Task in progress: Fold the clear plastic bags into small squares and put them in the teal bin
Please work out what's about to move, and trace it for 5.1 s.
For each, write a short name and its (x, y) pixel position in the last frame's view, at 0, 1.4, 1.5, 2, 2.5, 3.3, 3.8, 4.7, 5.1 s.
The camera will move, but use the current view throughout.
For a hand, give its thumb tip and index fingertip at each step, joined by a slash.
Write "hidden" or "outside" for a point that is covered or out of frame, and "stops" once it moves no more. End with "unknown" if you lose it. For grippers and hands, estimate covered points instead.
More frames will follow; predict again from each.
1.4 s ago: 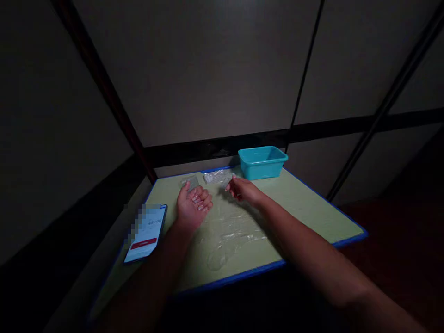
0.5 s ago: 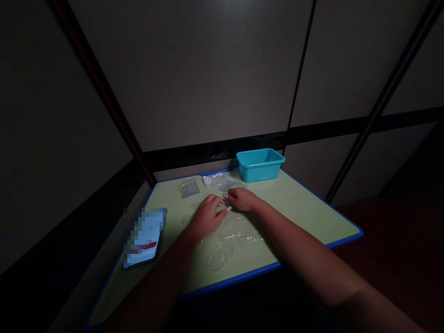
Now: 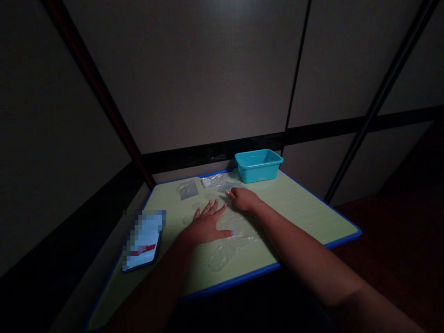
right hand: (226, 192)/(232, 197) (231, 184)/(230, 193) (226, 195)/(229, 201) (239, 176)/(238, 185) (230, 192)/(234, 196) (230, 202)/(233, 197) (230, 200)/(233, 195) (229, 198)/(231, 199) (231, 195)/(233, 195)

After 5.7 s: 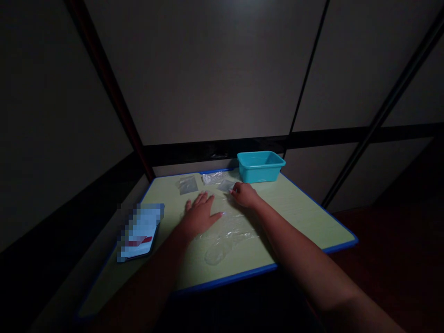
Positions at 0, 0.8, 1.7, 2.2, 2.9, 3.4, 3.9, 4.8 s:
left hand: (222, 213)/(214, 196) (222, 214)/(215, 197) (223, 246)/(222, 199) (218, 261)/(225, 210) (232, 231)/(240, 206) (231, 228)/(240, 226) (233, 227)/(240, 225) (234, 235)/(237, 220)
right hand: (230, 191)/(233, 192) (228, 190)/(232, 181) (233, 195)/(231, 183) (232, 205)/(231, 186) (235, 211)/(230, 191) (233, 210)/(230, 192) unknown

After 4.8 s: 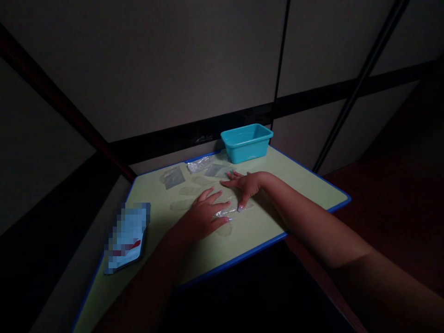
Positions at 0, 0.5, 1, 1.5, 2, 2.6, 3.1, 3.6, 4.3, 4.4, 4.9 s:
left hand: (228, 220)/(230, 204) (231, 223)/(231, 219) (218, 201)/(215, 209) (214, 197)/(210, 192) (255, 236)/(244, 202) (254, 226)/(241, 197) (244, 221)/(231, 198) (226, 216)/(209, 196) (221, 209)/(211, 190) (221, 210)/(211, 191) (220, 205)/(212, 185)

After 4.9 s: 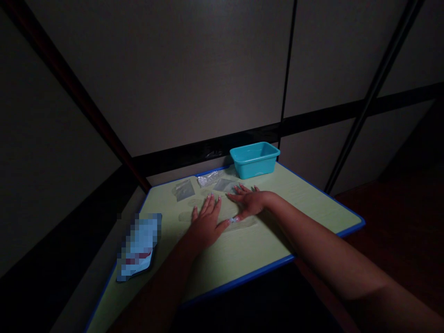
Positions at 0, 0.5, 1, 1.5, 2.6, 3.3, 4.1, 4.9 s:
right hand: (236, 224)/(227, 194) (242, 233)/(224, 197) (243, 222)/(231, 189) (253, 230)/(232, 194) (249, 226)/(233, 193) (253, 228)/(234, 194) (236, 231)/(225, 195) (241, 224)/(231, 190)

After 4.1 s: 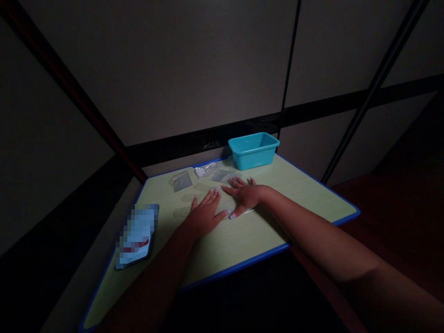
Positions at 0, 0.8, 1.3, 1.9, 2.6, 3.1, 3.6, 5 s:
clear plastic glove: (217, 204) (217, 205) (214, 207) (215, 210) (214, 209) (214, 210) (216, 209) (215, 214)

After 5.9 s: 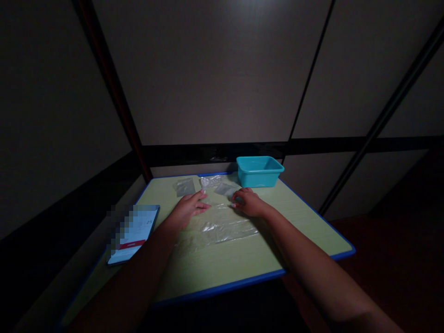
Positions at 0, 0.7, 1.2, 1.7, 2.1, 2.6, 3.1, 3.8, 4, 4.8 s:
left hand: (203, 191)/(207, 195) (192, 186)/(204, 205) (195, 186)/(204, 206) (199, 186)/(206, 209) (205, 190)/(207, 213) (209, 193)/(208, 214) (209, 195)/(208, 214) (209, 195)/(208, 214) (210, 195)/(209, 213) (185, 176)/(208, 192)
right hand: (234, 206)/(232, 201) (231, 206)/(229, 202) (231, 209)/(231, 208) (232, 207)/(231, 207) (234, 209)/(233, 207) (241, 205)/(239, 204) (243, 193)/(242, 195) (238, 198)/(240, 200) (235, 201)/(233, 199) (232, 214)/(213, 210)

